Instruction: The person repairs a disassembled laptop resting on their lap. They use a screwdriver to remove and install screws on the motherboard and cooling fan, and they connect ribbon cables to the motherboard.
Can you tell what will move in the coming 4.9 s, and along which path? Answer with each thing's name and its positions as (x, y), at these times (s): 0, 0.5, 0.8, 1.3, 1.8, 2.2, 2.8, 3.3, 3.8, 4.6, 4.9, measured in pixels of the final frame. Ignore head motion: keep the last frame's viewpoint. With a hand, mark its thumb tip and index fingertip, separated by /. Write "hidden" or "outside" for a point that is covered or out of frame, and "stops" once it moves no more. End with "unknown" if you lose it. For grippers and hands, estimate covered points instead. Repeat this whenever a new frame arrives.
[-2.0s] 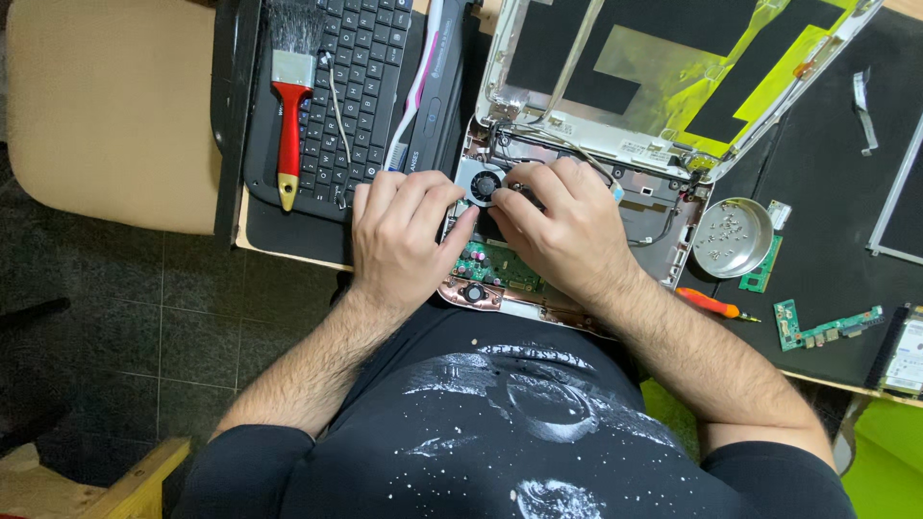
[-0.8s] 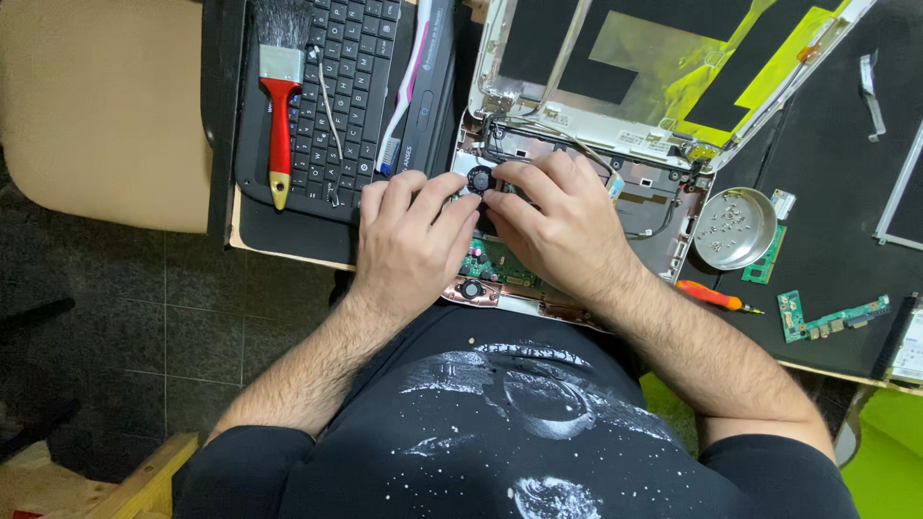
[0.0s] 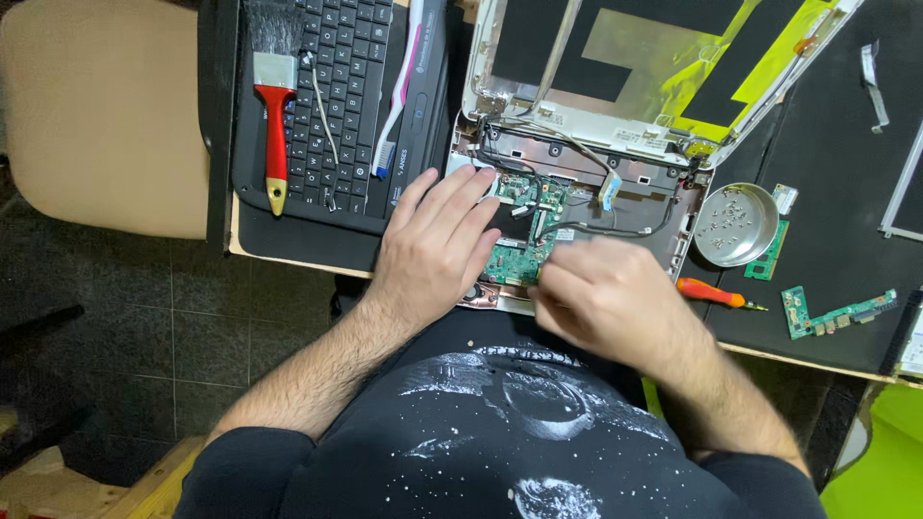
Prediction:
orange-handled screwdriver: (717, 296) (717, 296) (717, 296) (717, 296) (719, 294) (830, 272) (814, 239) (818, 236) (829, 247) (828, 253) (806, 242)
left hand: (499, 229)/(496, 199) (508, 231)/(504, 202) (507, 230)/(505, 204) (514, 235)/(513, 202) (534, 255)/(510, 190) (532, 252)/(509, 182) (535, 256)/(518, 179) (536, 254)/(519, 181) stops
right hand: (536, 288)/(557, 293) outside outside (629, 314)/(639, 317) (722, 303)/(740, 294) (818, 270)/(849, 263) (794, 232)/(847, 221) (799, 226)/(864, 223) (814, 236)/(855, 231) (821, 242)/(830, 240) (781, 226)/(813, 222)

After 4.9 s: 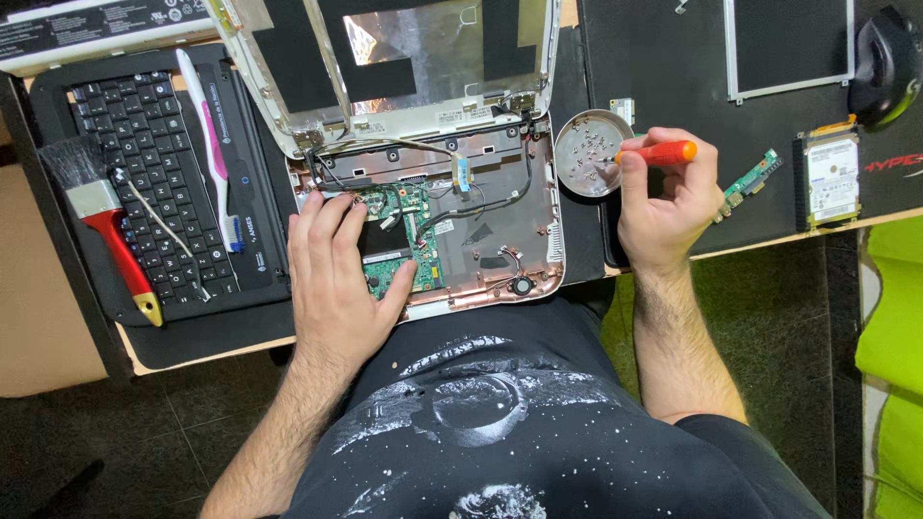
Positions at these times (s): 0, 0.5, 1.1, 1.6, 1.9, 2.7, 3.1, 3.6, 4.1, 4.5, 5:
orange-handled screwdriver: (653, 154) (653, 155) (673, 158) (684, 152) (556, 164) (368, 169) (364, 174) (367, 175) (372, 177) (370, 192) (370, 198)
left hand: (411, 260)/(364, 206) (410, 259)/(364, 206) (409, 259)/(364, 206) (407, 260)/(362, 209) (400, 256)/(353, 211) (370, 243)/(349, 232) (362, 239)/(351, 240) (357, 240)/(349, 242) (354, 238)/(347, 239) stops
right hand: (619, 149)/(650, 134) (626, 148)/(654, 134) (650, 152)/(680, 131) (675, 149)/(692, 117) (550, 175)/(563, 113) (382, 168)/(365, 105) (375, 175)/(361, 118) (377, 182)/(382, 138) (378, 184)/(389, 140) (372, 216)/(387, 125) (372, 220)/(379, 148)

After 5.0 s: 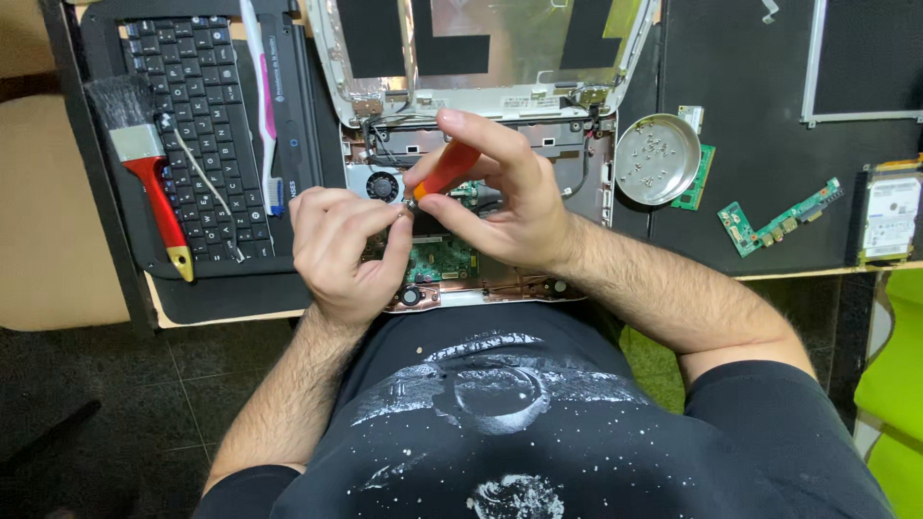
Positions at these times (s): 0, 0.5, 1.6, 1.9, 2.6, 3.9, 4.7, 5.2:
orange-handled screwdriver: (441, 173) (463, 171) (744, 188) (723, 183) (733, 184) (752, 187) (739, 196) (479, 180)
tiny metal screw: (402, 211) (415, 210) hidden hidden hidden (651, 187) (630, 203) (409, 217)
left hand: (403, 207)/(399, 214) (409, 210)/(403, 212) (639, 172)/(617, 181) (626, 170)/(605, 177) (624, 188)/(609, 177) (646, 186)/(633, 183) (627, 205)/(615, 199) (420, 214)/(417, 216)
right hand: (425, 197)/(450, 121) (439, 199)/(480, 112) (713, 190)/(802, 170) (693, 180)/(773, 157) (701, 183)/(790, 159) (721, 190)/(814, 165) (707, 202)/(816, 168) (452, 201)/(498, 128)

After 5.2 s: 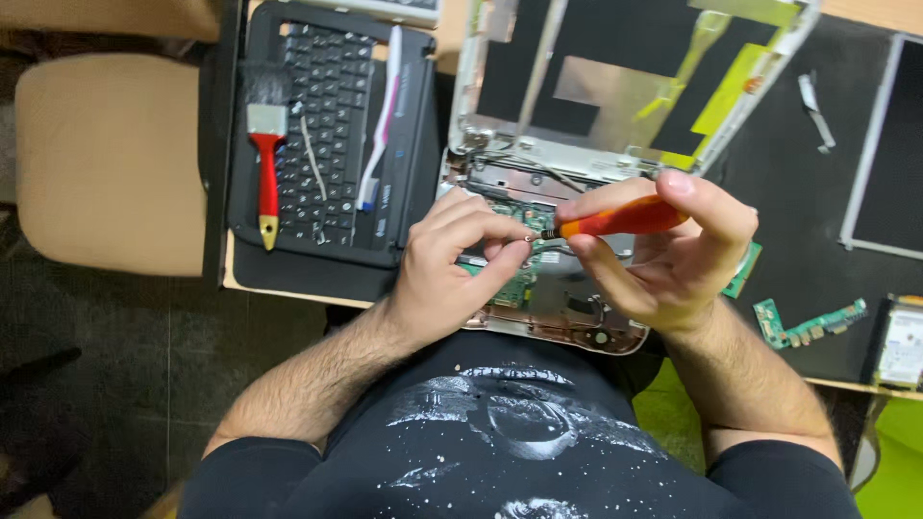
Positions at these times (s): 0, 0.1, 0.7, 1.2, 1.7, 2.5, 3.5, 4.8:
orange-handled screwdriver: (617, 221) (594, 218) (576, 212) (549, 195) (476, 159) (469, 163) (469, 166) (456, 166)
tiny metal screw: (529, 238) (515, 236) (508, 229) hidden hidden hidden hidden hidden
left hand: (526, 238)/(525, 239) (508, 234)/(510, 239) (504, 230)/(499, 233) (463, 231)/(452, 219) (497, 282)/(463, 212) (507, 291)/(472, 220) (503, 284)/(472, 218) (517, 308)/(479, 213)
right hand: (571, 234)/(668, 185) (557, 229)/(639, 182) (544, 234)/(607, 177) (524, 210)/(570, 156) (471, 167)/(473, 127) (467, 167)/(468, 133) (466, 169)/(467, 139) (460, 167)/(459, 147)

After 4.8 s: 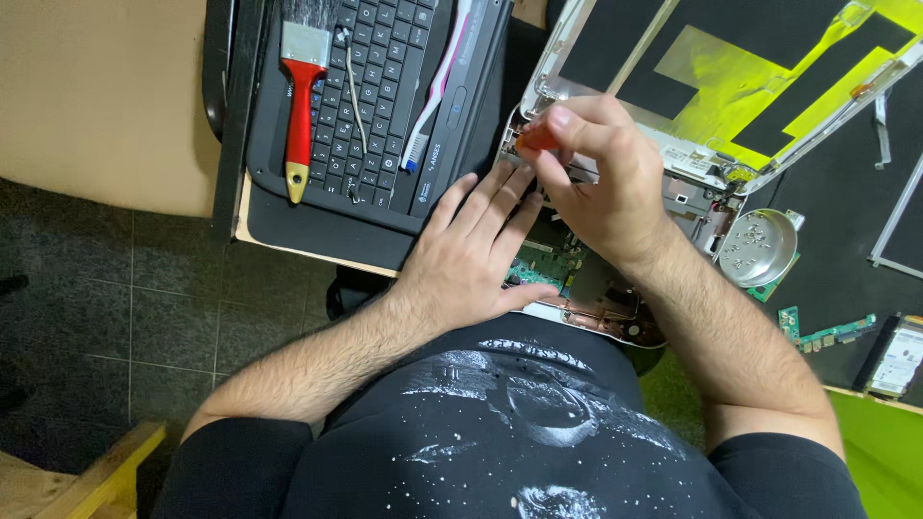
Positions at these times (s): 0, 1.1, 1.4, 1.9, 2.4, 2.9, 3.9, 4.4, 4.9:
orange-handled screwdriver: (537, 138) (546, 122) (546, 124) (552, 126) (542, 125) (543, 124) (551, 120) (542, 124) (544, 124)
left hand: (561, 294)/(538, 191) (553, 274)/(535, 205) (554, 274)/(536, 202) (553, 273)/(535, 202) stops
right hand: (531, 139)/(557, 120) (529, 122)/(569, 97) (533, 128)/(561, 102) (526, 122)/(573, 102) (527, 122)/(560, 103) (533, 126)/(560, 95) (538, 119)/(571, 93) (534, 123)/(558, 96) (524, 126)/(565, 103)

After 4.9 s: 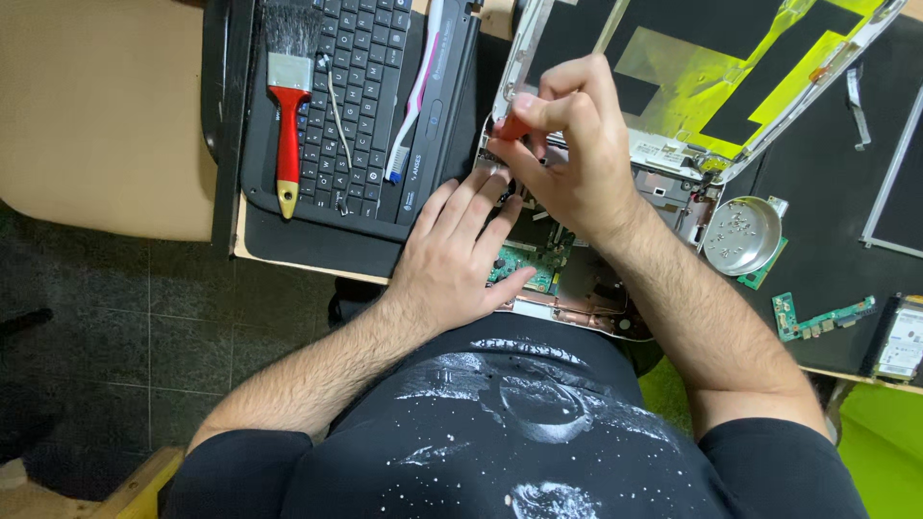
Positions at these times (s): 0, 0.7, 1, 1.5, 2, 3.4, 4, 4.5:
orange-handled screwdriver: (511, 128) (510, 130) (508, 133) (507, 133) (563, 137) (504, 228) (559, 188) (532, 198)
left hand: (536, 266)/(518, 200) (534, 266)/(518, 200) (535, 267)/(517, 200) (534, 268)/(517, 201) (484, 226)/(471, 200) (515, 280)/(487, 212) stops
right hand: (495, 132)/(525, 108) (497, 129)/(525, 111) (499, 131)/(520, 111) (499, 135)/(521, 109) (563, 157)/(563, 104) (513, 216)/(516, 213) (526, 203)/(525, 149) (509, 199)/(510, 174)

